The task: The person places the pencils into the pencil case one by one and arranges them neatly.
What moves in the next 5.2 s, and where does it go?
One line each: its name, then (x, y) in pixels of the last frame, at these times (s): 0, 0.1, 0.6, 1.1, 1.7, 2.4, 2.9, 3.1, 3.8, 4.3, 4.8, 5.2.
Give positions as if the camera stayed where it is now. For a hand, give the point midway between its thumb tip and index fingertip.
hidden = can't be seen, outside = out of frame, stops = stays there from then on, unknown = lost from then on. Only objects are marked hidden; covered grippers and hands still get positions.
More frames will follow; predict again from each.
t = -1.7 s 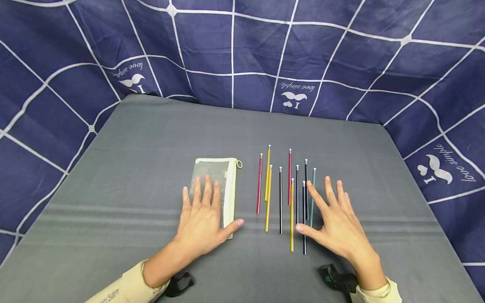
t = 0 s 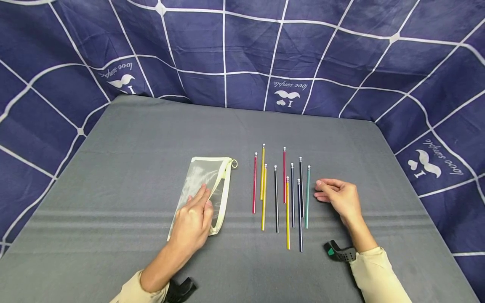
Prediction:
teal pencil: (308, 197) (308, 197) (308, 197) (309, 200) (315, 198) (297, 191) (278, 189) (270, 189) (241, 186) (228, 191) (220, 193) (200, 193)
right hand: (318, 183) (316, 186) (308, 193) (308, 197) (313, 196) (298, 187) (278, 185) (270, 186) (240, 183) (227, 188) (217, 194) (213, 192)

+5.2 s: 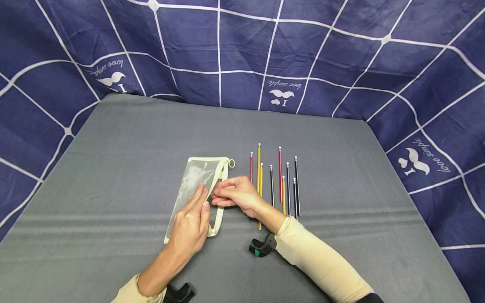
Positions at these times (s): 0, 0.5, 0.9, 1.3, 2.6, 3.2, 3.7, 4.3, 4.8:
teal pencil: (196, 194) (180, 197) stops
black pencil: (297, 186) (297, 186) (297, 186) (297, 186) (297, 186) (297, 186) (298, 186) (303, 191) (306, 193)
right hand: (209, 193) (214, 190) (225, 188) (245, 186) (286, 185) (300, 183) (298, 187) (301, 195) (305, 197)

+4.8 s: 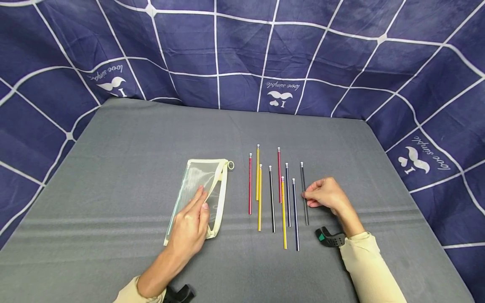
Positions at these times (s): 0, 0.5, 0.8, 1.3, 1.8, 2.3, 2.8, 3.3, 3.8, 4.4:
black pencil: (305, 194) (307, 191) (305, 187) (298, 186) (290, 185) (282, 184) (269, 184) (258, 182) (245, 183) (227, 186)
right hand: (304, 197) (306, 194) (305, 191) (298, 191) (291, 189) (281, 187) (270, 187) (257, 186) (243, 186) (223, 190)

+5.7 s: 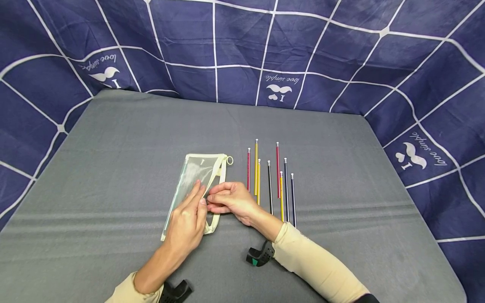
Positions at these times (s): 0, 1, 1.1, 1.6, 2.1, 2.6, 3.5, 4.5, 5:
right hand: (204, 199) (214, 194) (217, 195) (231, 197) (246, 197) (260, 196) (287, 192) (293, 204) (293, 204)

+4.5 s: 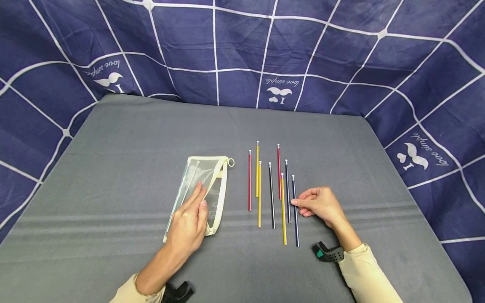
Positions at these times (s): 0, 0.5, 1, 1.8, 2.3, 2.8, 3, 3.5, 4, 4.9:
dark blue pencil: (296, 210) (296, 210) (298, 212) (299, 209) (298, 205) (287, 199) (282, 193) (271, 188) (260, 185) (236, 185)
right hand: (294, 205) (294, 205) (297, 206) (299, 204) (297, 199) (288, 194) (285, 188) (274, 181) (262, 178) (237, 179)

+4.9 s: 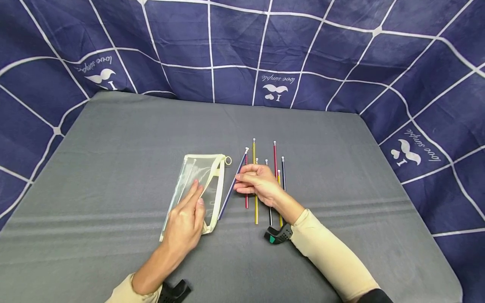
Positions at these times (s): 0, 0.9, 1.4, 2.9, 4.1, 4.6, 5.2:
dark blue pencil: (233, 183) (216, 190) (185, 192) stops
right hand: (234, 177) (213, 187) (209, 188) (231, 184) (255, 187) (271, 188) (284, 184)

